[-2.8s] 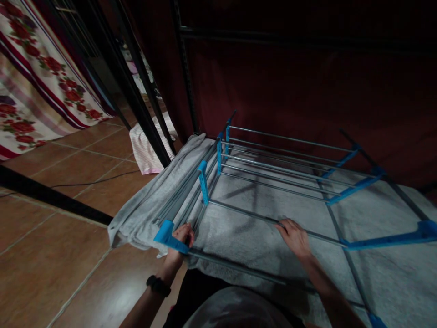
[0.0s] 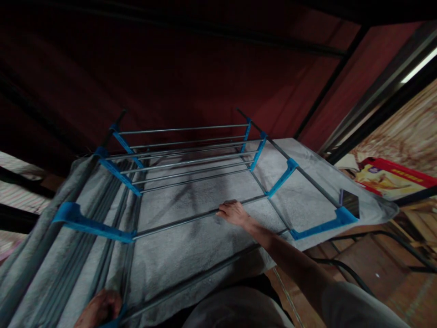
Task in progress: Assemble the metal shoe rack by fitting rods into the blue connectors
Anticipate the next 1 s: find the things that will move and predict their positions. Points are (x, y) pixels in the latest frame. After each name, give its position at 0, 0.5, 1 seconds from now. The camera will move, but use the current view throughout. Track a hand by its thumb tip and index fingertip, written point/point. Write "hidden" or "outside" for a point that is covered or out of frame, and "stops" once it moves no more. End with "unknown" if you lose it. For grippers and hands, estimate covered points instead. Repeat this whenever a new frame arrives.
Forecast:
metal shoe rack with blue connectors: (199, 193) (200, 193) (207, 198)

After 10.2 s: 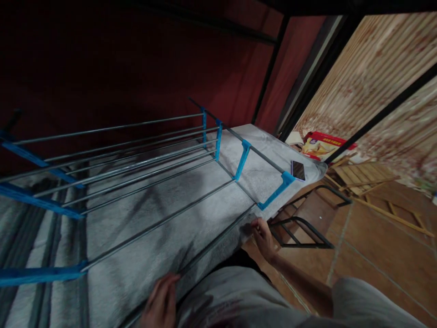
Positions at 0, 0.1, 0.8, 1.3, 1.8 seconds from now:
right hand: (254, 227)/(253, 228) (261, 222)/(260, 221) (264, 207)/(264, 212) stops

